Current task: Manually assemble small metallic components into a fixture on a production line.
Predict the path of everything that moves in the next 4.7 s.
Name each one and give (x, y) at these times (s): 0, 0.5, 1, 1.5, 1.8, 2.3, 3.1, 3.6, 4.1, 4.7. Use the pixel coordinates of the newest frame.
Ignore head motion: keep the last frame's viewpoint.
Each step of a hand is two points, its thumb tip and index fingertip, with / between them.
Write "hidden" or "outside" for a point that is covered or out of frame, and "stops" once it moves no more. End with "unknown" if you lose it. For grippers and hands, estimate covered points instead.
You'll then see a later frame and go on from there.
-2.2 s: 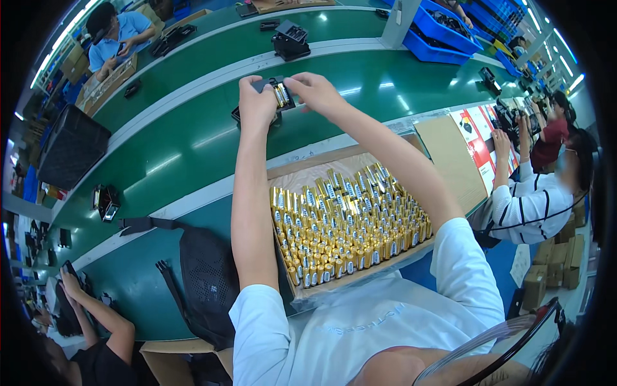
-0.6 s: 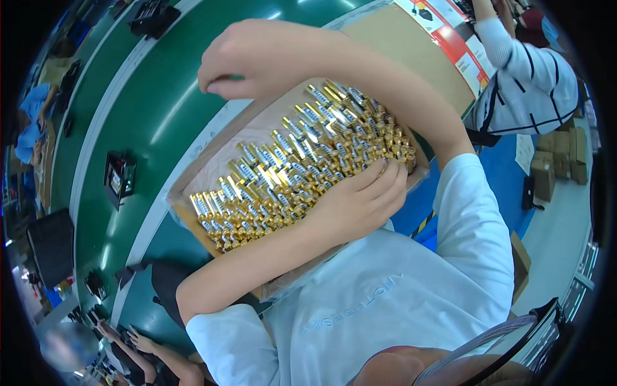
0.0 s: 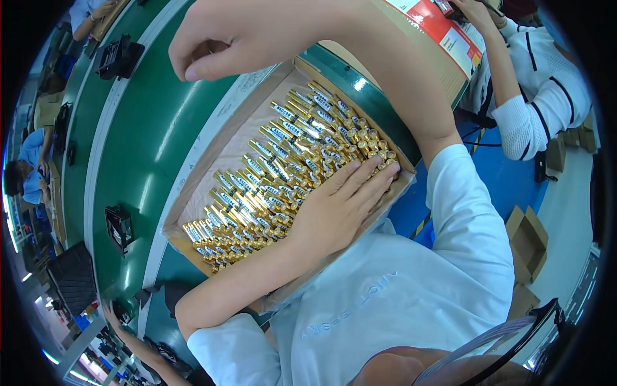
left hand: (372, 213)/(387, 176) (379, 203)/(395, 170) (379, 205)/(392, 168) (375, 207)/(387, 169) (371, 209)/(381, 168) (372, 207)/(385, 166) (348, 290)/(342, 231) (350, 291)/(345, 227) (347, 292)/(343, 229) (365, 292)/(358, 221)
right hand: (193, 64)/(196, 67) (206, 77)/(211, 80) (212, 85)/(213, 88) (209, 91)/(209, 94) (214, 90)/(215, 90) (215, 99)/(214, 99) (205, 104)/(203, 107) (206, 111)/(205, 113) unknown

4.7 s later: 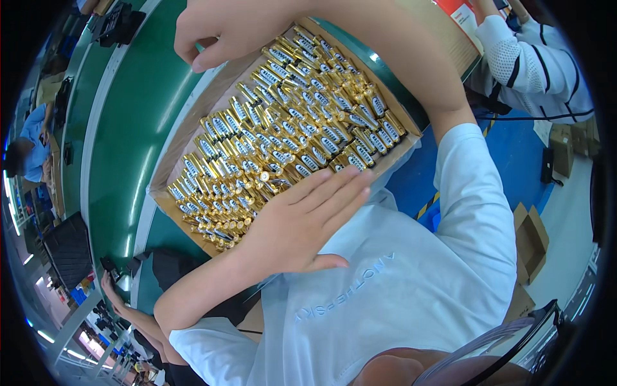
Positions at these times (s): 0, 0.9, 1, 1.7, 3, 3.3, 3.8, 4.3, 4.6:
black plastic device with battery compartment: hidden hidden hidden hidden (137, 95) (137, 95) (137, 95) (137, 95) (155, 56)
left hand: (355, 261)/(355, 179) (357, 198)/(360, 123) (354, 199)/(356, 123) (319, 265)/(315, 200) (201, 191)/(186, 170) (209, 183)/(194, 160) (205, 182)/(186, 160) (177, 154)/(159, 128) (132, 84)/(117, 70)

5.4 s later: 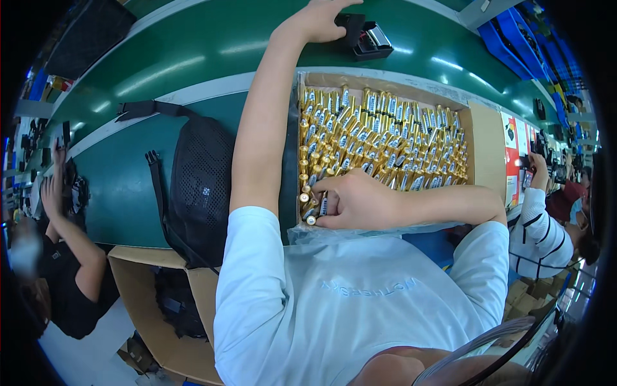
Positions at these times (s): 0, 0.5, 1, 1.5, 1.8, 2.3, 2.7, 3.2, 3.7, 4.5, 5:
black plastic device with battery compartment: (364, 39) (351, 39) (345, 39) (339, 35) (344, 32) (362, 24) (359, 31) (345, 17) (353, 15) (322, 31) (268, 33)
handful of gold batteries: (324, 203) (310, 212) (312, 219) (316, 220) (318, 216) (353, 75) (367, 20) (358, 15) (360, 15) (347, 10) hidden
left hand: (339, 29)/(358, 9) (333, 40)/(351, 31) (331, 29)/(335, 25) (348, 30)/(330, 24) (352, 15)/(338, 14) (355, 26)/(356, 9) (361, 2)/(364, 5) outside/(339, 1) (358, 9)/outside outside outside
right hand: (325, 222)/(327, 207) (319, 222)/(315, 208) (330, 225)/(320, 211) (331, 223)/(322, 211) (332, 221)/(327, 210) (349, 71)/(352, 81) (358, 13)/(371, 25) (361, 23)/(363, 21) (361, 5)/(365, 6) (360, 31)/(366, 31) (320, 217)/(319, 210)

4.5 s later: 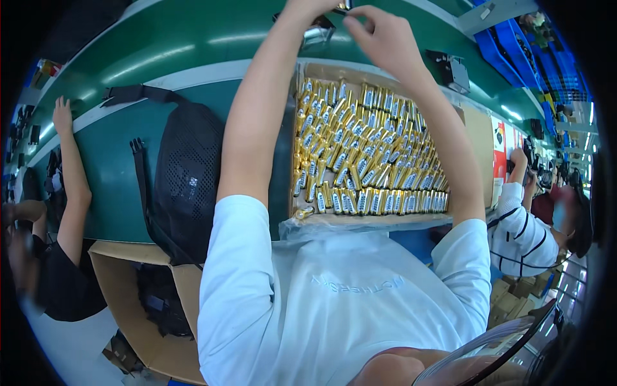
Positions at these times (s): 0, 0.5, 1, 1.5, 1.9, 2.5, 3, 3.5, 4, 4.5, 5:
black plastic device with battery compartment: (320, 25) (266, 23) (266, 23) (266, 23) (266, 23) (266, 23) (266, 23) (266, 23) (266, 23) (266, 23) hidden
black plastic device with battery compartment: (448, 70) (448, 70) (448, 70) (448, 70) (448, 70) (448, 70) (354, 43) (348, 34) (382, 28) (363, 26) (359, 18)
handful of gold batteries: hidden (297, 219) (360, 178) (344, 178) (355, 193) (416, 129) (407, 100) (418, 104) (444, 21) (382, 3) (376, 5)
left hand: outside outside (348, 9)/(339, 0) (357, 27)/(358, 18) (351, 26)/(362, 15) (350, 31)/(371, 22) (320, 15)/(331, 13) (336, 3)/(338, 2) outside outside (364, 7)/outside
right hand: (355, 26)/(361, 28) (310, 217)/(309, 210) (357, 181)/(369, 184) (344, 185)/(359, 183) (355, 201)/(367, 196) (394, 131)/(393, 146) (390, 96)/(395, 100) (406, 109)/(414, 114) (409, 19)/(408, 29) (377, 2)/(378, 2) (386, 11)/outside

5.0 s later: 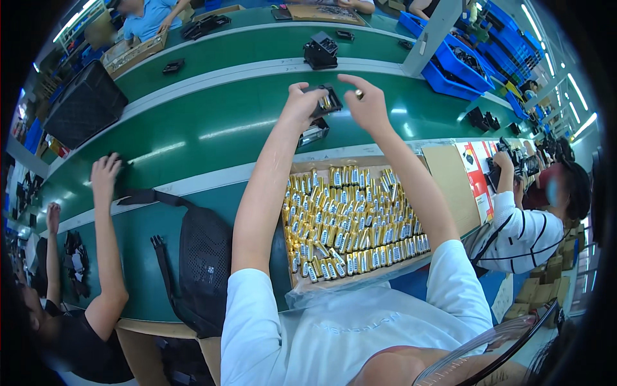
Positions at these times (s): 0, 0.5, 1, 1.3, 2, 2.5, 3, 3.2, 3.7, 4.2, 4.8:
black plastic device with battery compartment: (320, 108) (321, 109) (304, 120) (216, 145) stops
handful of gold batteries: (326, 100) (326, 101) (305, 112) (290, 120) (252, 142) stops
left hand: (324, 93)/(308, 85) (327, 105)/(312, 83) (315, 98)/(305, 87) (307, 107)/(300, 96) (309, 103)/(301, 88) (310, 104)/(302, 94) (310, 107)/(302, 99) (309, 109)/(301, 101) (312, 113)/(305, 106) (314, 117)/(308, 111) (316, 118)/(310, 114)
right hand: (341, 93)/(335, 80) (326, 84)/(317, 87) (320, 109)/(318, 94) (347, 252)/(347, 252) (377, 268)/(368, 268) (374, 271)/(354, 270) (402, 264)/(379, 258) (407, 267)/(381, 259) (395, 299)/(358, 272) (360, 307)/(317, 276) (325, 286)/(304, 269)

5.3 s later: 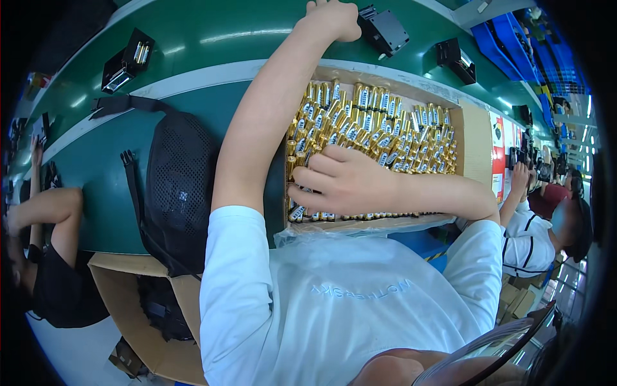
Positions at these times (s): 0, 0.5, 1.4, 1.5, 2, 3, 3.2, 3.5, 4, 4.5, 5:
black plastic device with battery compartment: (384, 31) (386, 24) outside outside outside outside outside outside outside outside (217, 6)
handful of gold batteries: hidden (307, 155) (333, 85) (334, 83) (350, 43) outside outside outside outside outside hidden
left hand: (349, 26)/(342, 22) (355, 23)/(346, 8) (341, 11)/outside (342, 9)/outside outside outside outside outside outside outside (230, 8)/outside
right hand: (311, 188)/(304, 181) (309, 186)/(300, 182) (298, 187)/(296, 183) (298, 186)/(297, 182) (362, 57)/(363, 62) outside outside outside outside outside (236, 61)/(226, 57)

